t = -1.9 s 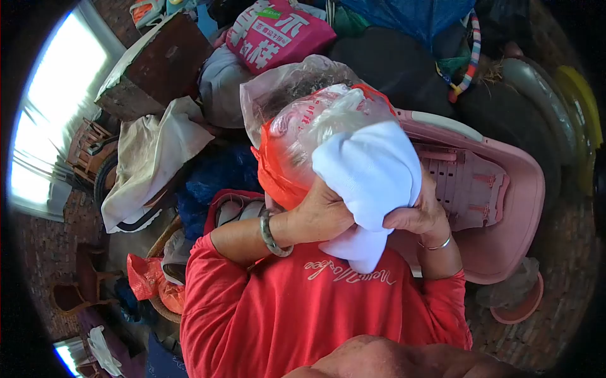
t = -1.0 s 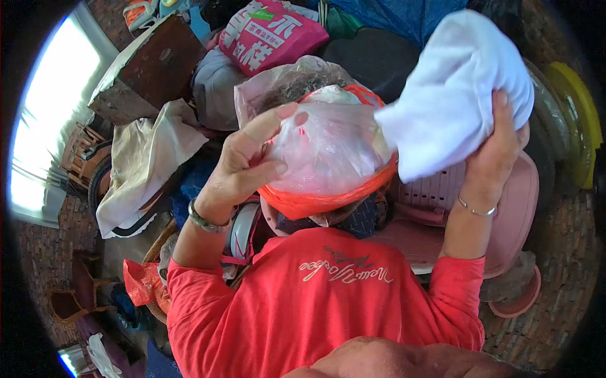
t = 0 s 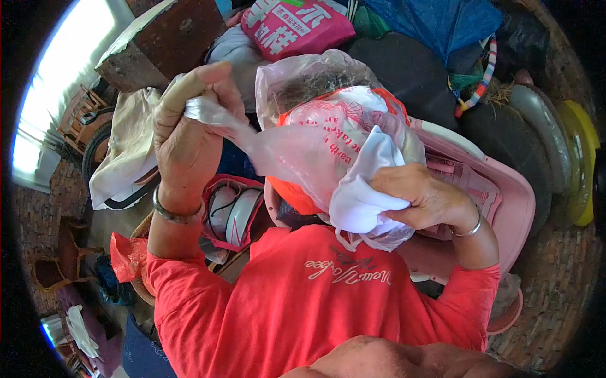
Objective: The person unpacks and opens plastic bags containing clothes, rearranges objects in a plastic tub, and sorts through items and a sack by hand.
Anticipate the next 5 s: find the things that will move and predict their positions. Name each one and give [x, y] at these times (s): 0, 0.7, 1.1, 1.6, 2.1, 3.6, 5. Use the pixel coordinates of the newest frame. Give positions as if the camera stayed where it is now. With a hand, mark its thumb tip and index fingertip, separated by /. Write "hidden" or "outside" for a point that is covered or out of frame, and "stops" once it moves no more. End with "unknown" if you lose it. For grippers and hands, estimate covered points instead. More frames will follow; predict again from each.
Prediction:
white cloth garment: [369, 189] [379, 83] [249, 127] [390, 82] [338, 140] [353, 161] [353, 161]
translucent plastic bag with red print: [327, 151] [363, 193] [363, 145] [351, 144] [366, 148] [401, 157] [378, 157]
left hand: [204, 98]/[224, 69] [192, 103]/[204, 74] [210, 140]/[209, 72] [254, 177]/[285, 68] [275, 84]/[292, 67] [362, 125]/[369, 93] [348, 129]/[384, 110]
right hand: [387, 212]/[373, 190] [440, 74]/[450, 36] [293, 178]/[276, 147] [343, 116]/[339, 103] [379, 198]/[375, 170] [404, 93]/[389, 90] [380, 131]/[358, 96]

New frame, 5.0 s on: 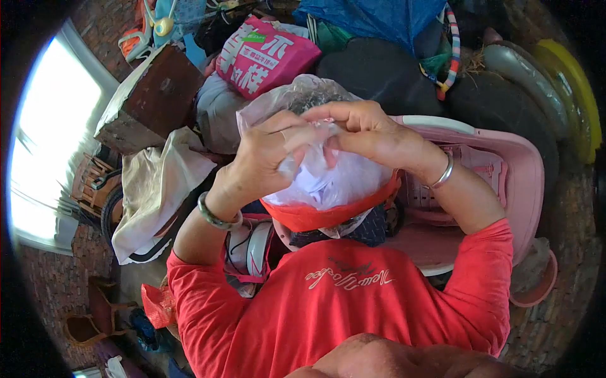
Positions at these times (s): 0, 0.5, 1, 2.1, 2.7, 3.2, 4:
translucent plastic bag with red print: [329, 168] [327, 166] [327, 160] [347, 154] [334, 150] [332, 154] [322, 165]
left hand: [301, 151]/[323, 125] [288, 149]/[305, 114] [250, 189]/[256, 171] [313, 180]/[318, 180] [313, 176]/[318, 162] [312, 165]/[312, 141] [278, 214]/[278, 190]
right hand: [330, 144]/[302, 120] [343, 123]/[345, 122] [382, 134]/[386, 131] [337, 169]/[330, 155] [326, 180]/[322, 171] [328, 167]/[319, 155] [375, 123]/[375, 115]

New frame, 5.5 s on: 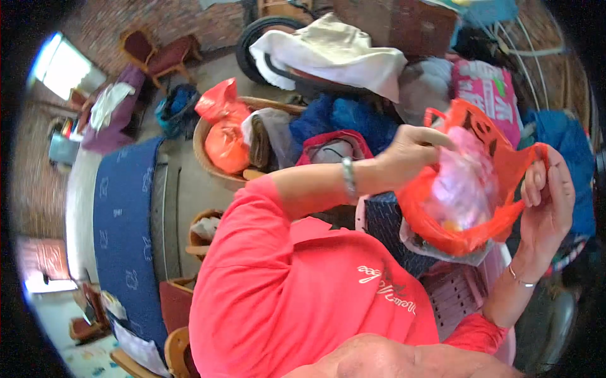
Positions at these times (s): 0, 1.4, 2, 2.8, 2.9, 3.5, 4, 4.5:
clear bag with dark clothing: [445, 253] [445, 253] [445, 253] [484, 215] [484, 214] [501, 278] [446, 369] outside
left hand: [441, 156]/[453, 145] [146, 89]/[149, 90] [332, 157]/[336, 153] [425, 187]/[424, 181] [423, 186]/[422, 180] [438, 219]/[444, 216] [429, 211]/[439, 210] [465, 289]/[471, 290]
right hand: [558, 166]/[541, 141] [338, 104]/[338, 98] [414, 225]/[430, 213] [463, 251]/[463, 246] [462, 247]/[462, 241] [479, 319]/[481, 319] outside outside

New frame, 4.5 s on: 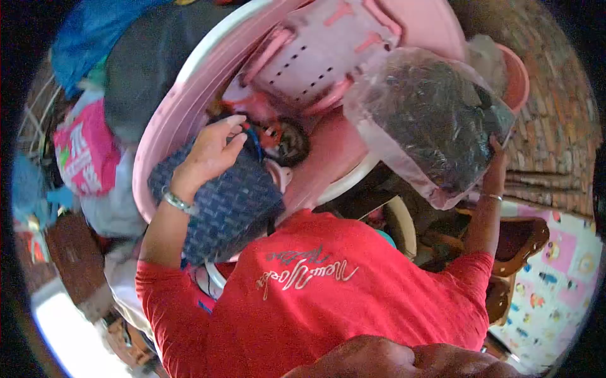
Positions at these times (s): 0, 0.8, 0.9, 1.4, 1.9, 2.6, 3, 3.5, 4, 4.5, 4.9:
clear bag with dark clothing: [431, 123] [427, 118] [429, 114] [476, 113] [518, 85] [356, 33] [356, 16] hidden hidden hidden hidden
pink plastic bath seat: [322, 55] [325, 57] [328, 55] [322, 76] [290, 107] [281, 113] [324, 85] [345, 60] [325, 60] [322, 64] [307, 67]
small black patterned helmet: [286, 142] [286, 142] [286, 142] [286, 142] [286, 142] [286, 142] [286, 142] [286, 142] [286, 142] [286, 142] [276, 124]
left hand: [242, 137]/[242, 118] [368, 7]/[374, 0] [369, 5]/[372, 0] [372, 22]/[373, 21] [294, 87]/[308, 61] [279, 103]/[290, 75] [339, 49]/[338, 35] [334, 47]/[345, 28] [194, 190]/[185, 174] [196, 251]/[172, 260] [196, 249]/[188, 241]
right hand: [492, 136]/[490, 130] [477, 172]/[476, 169] [478, 169]/[477, 167] [524, 166]/[522, 159] [551, 107]/[551, 99] [385, 13]/[391, 5] [401, 56]/[395, 52] [407, 40]/[409, 38] [384, 37]/[394, 39] [388, 39]/[396, 31] [273, 150]/[273, 135]

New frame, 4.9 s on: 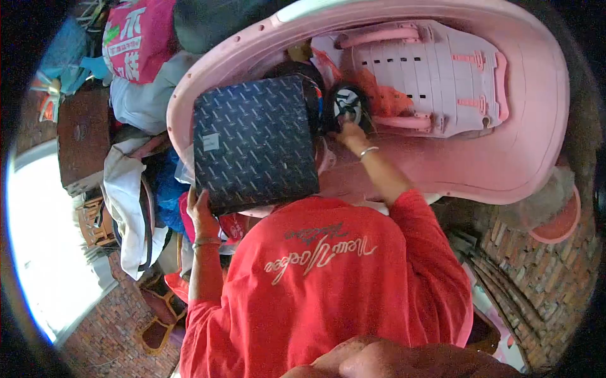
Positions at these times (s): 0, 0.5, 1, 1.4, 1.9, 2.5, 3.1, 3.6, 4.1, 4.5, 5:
navy patterned box: [256, 144] [239, 146] [223, 149] [225, 167] [250, 153] [274, 145] [380, 101] [377, 120] [379, 129] stops
small black patterned helmet: [347, 107] [357, 140] [327, 102] [327, 102] [327, 102] [327, 102] hidden hidden hidden hidden hidden
large pink plastic tub: [369, 109] [369, 109] [369, 109] [369, 109] [369, 109] [369, 109] [369, 109] [369, 109] [339, 116] [337, 118] [345, 120]
left hand: [207, 193]/[203, 181] [204, 196]/[188, 175] [200, 197]/[187, 175] [199, 202]/[194, 187] [215, 170]/[229, 164] [213, 167]/[227, 154] [322, 117]/[322, 111] [218, 180]/[212, 168] [195, 163]/[195, 154] [190, 168]/[202, 157] [202, 184]/[209, 172]
right hand: [331, 133]/[340, 118] [369, 122]/[378, 115] [231, 212]/[204, 187] [228, 191]/[213, 172] [252, 189]/[249, 168] [314, 129]/[327, 131] [425, 103]/[434, 93] [399, 98]/[410, 82] [264, 13]/[281, 5] [256, 18]/[278, 9] [263, 21]/[283, 16]

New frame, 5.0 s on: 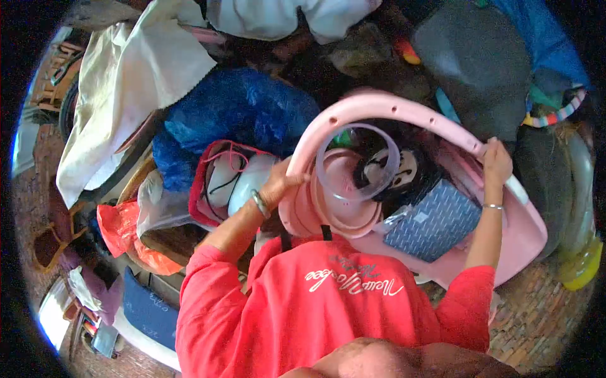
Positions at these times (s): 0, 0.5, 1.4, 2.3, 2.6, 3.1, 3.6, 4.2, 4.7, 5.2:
large pink plastic tub: [412, 194] [412, 189] [416, 199] [414, 198] [425, 190] [425, 208] [421, 224] [391, 222] [398, 217] [386, 227]
left hand: [308, 177]/[306, 160] [291, 139]/[281, 113] [300, 143]/[303, 131] [312, 155]/[304, 149] unknown
right hand: [492, 139]/[492, 142] [484, 141]/[486, 139] [479, 144]/[480, 148] [389, 281]/[391, 276] [385, 282]/[379, 273] [374, 276]/[370, 274] [375, 303]/[372, 294] [376, 307]/[373, 301] [363, 301]/[359, 294] [334, 309]/[336, 307]

